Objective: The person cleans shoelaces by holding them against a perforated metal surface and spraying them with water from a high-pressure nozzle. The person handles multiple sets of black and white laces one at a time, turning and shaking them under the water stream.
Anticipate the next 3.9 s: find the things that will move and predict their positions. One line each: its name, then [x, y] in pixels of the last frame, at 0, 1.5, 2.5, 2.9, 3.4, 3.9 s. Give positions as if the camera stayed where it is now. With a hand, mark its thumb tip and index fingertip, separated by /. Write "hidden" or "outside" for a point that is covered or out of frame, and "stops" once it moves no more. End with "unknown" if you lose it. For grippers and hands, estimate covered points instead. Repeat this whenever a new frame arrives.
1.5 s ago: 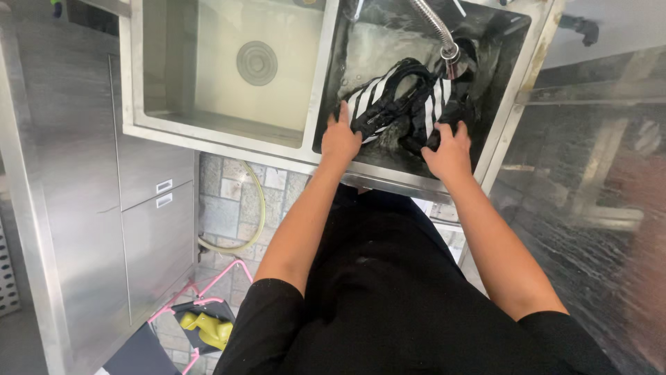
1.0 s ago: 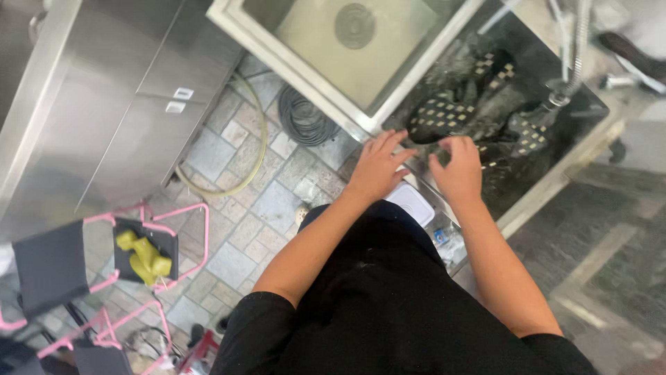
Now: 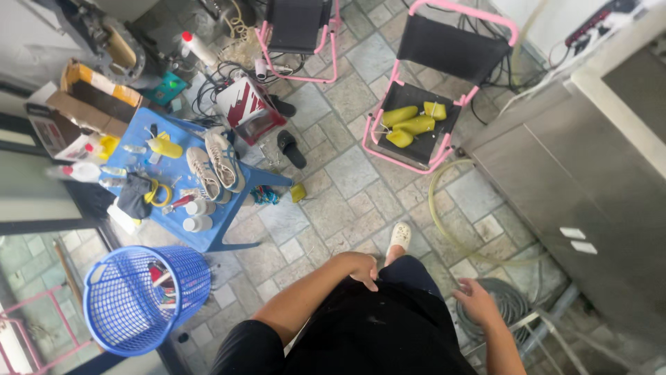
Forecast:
left hand: [372, 290]/[370, 281] [491, 215]/[492, 213] outside outside outside outside
right hand: [450, 286]/[458, 274] [539, 285]/[556, 279] outside outside outside outside

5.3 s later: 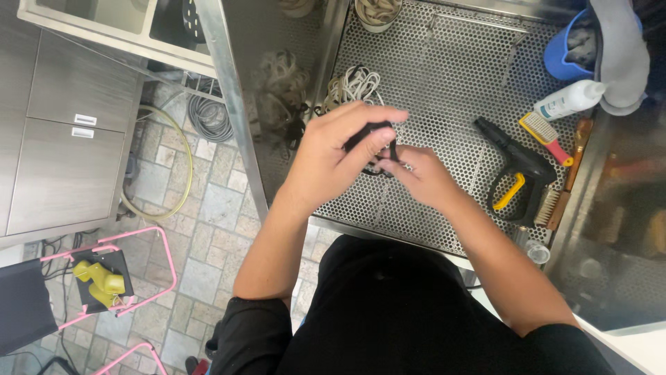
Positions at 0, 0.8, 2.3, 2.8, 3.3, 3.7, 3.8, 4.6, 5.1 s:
black shoelace: [375, 141] [472, 110] [439, 101] [450, 83] [449, 119] [436, 139] [432, 147] [418, 187] [420, 160]
left hand: [389, 134]/[400, 112] [353, 140]/[349, 144] [389, 156]/[382, 157] [401, 167]/[408, 175] [417, 202]/[418, 209] [403, 204]/[402, 214] [401, 211]/[399, 221] [385, 288]/[387, 292] [371, 283]/[373, 280]
right hand: [382, 165]/[377, 160] [652, 81]/[632, 90] [483, 60]/[487, 59] [445, 153]/[438, 155] [430, 214]/[421, 221] [432, 248]/[422, 255] [433, 255]/[422, 260] [397, 275]/[394, 269] [382, 269]/[382, 269]

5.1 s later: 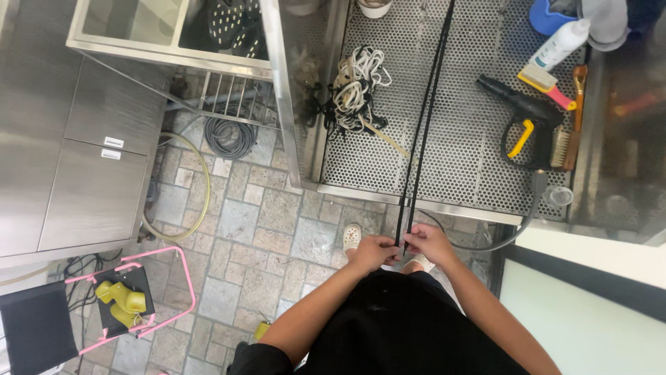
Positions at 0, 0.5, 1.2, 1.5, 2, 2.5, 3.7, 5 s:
black shoelace: [425, 125] [424, 114] [424, 118] [424, 121] [426, 118] [421, 129] [418, 178] [423, 180]
black spray gun with yellow trigger: [532, 115] [532, 115] [532, 115] [532, 115] [532, 115] [532, 115] [538, 374] outside
left hand: [398, 249]/[399, 247] [403, 244]/[403, 243] [407, 246]/[404, 245] [407, 248]/[403, 247] [405, 246]/[405, 248] [408, 261]/[407, 263] [412, 267]/[410, 272] [419, 271]/[415, 271]
right hand: [407, 236]/[406, 237] [409, 238]/[409, 238] [412, 239]/[411, 239] [407, 242]/[406, 239] [410, 241]/[409, 239] [502, 167]/[527, 154] outside/[503, 362] outside

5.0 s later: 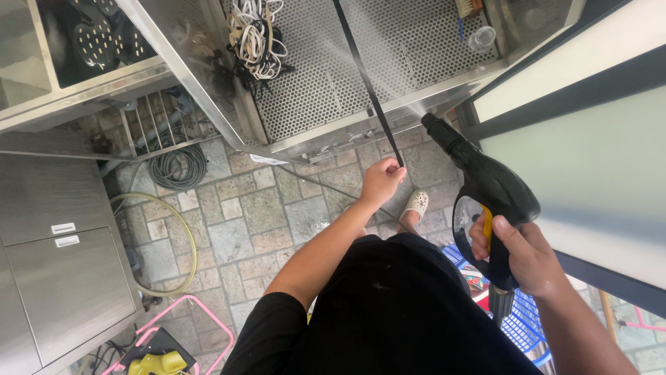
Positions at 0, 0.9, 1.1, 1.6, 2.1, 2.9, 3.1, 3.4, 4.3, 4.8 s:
black shoelace: [366, 81] [366, 76] [365, 75] [364, 77] [358, 80] [346, 78] [349, 54] [340, 29] outside outside
black spray gun with yellow trigger: [491, 187] [508, 157] [506, 152] [486, 152] [438, 205] [475, 97] [473, 49] outside outside outside
left hand: [404, 169]/[402, 171] [400, 171]/[395, 171] [398, 172]/[393, 171] [395, 174]/[391, 175] [390, 175]/[388, 180] [368, 172]/[360, 163] [355, 137]/[350, 130] [338, 69]/[327, 59] [377, 88]/[378, 84] [364, 15]/[360, 4]
right hand: [499, 217]/[479, 231] [511, 202]/[486, 205] [507, 198]/[484, 201] [484, 199]/[469, 203] [440, 230]/[442, 251] [477, 126]/[465, 127] [480, 77]/[471, 83] [456, 11]/[451, 17] [412, 14]/outside [413, 55]/[401, 54]

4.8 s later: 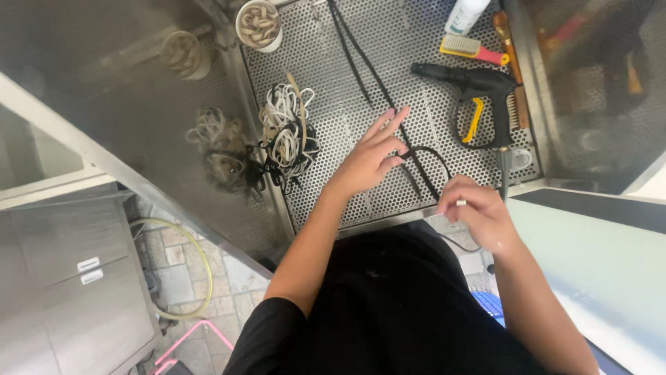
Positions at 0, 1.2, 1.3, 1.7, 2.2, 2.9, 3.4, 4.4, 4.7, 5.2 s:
black shoelace: [401, 130] [430, 177] [438, 175] [467, 161] [467, 167] stops
black shoelace: hidden hidden hidden hidden [292, 160] [357, 119] [394, 101] [425, 68] [378, 105] [386, 121]
left hand: [402, 161]/[399, 153] [373, 165]/[379, 144] [382, 161]/[387, 145] [464, 192]/[460, 184] [308, 162]/[301, 156] [326, 171]/[321, 172] [288, 163]/[289, 154] [287, 142]/[289, 138] [280, 122]/[273, 115] [379, 113]/[368, 94]
right hand: [451, 215]/[439, 213] [429, 192]/[434, 186] [442, 187]/[450, 182] [470, 172]/[477, 158] [417, 174]/[413, 160] [377, 70]/[378, 67] [467, 48]/outside [534, 23]/outside [497, 61]/[487, 40] [383, 94]/[374, 90]

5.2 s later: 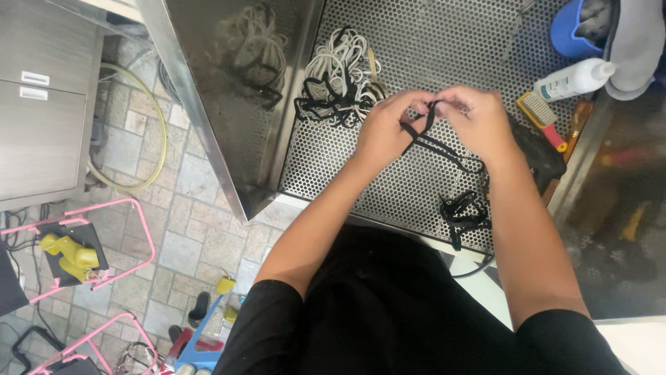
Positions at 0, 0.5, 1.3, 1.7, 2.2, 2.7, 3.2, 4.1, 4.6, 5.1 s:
black shoelace: [429, 130] [429, 115] [425, 118] [425, 114] [432, 108] [464, 113] [428, 144] [411, 210] [415, 199] [402, 194]
left hand: [428, 119]/[431, 96] [342, 149]/[344, 141] [354, 161]/[354, 152] [355, 163]/[354, 154] [364, 165]/[355, 161] [376, 187]/[372, 182] [379, 225]/[385, 229] [383, 280]/[387, 271] [384, 277]/[382, 271] [369, 270]/[368, 268]
right hand: [442, 104]/[436, 95] outside [500, 21]/[508, 1] [500, 20]/outside [495, 31]/[500, 38] [446, 198]/[456, 198] [390, 255]/[396, 253] [392, 275]/[393, 270] [390, 268]/[390, 263] [531, 184]/[571, 176]

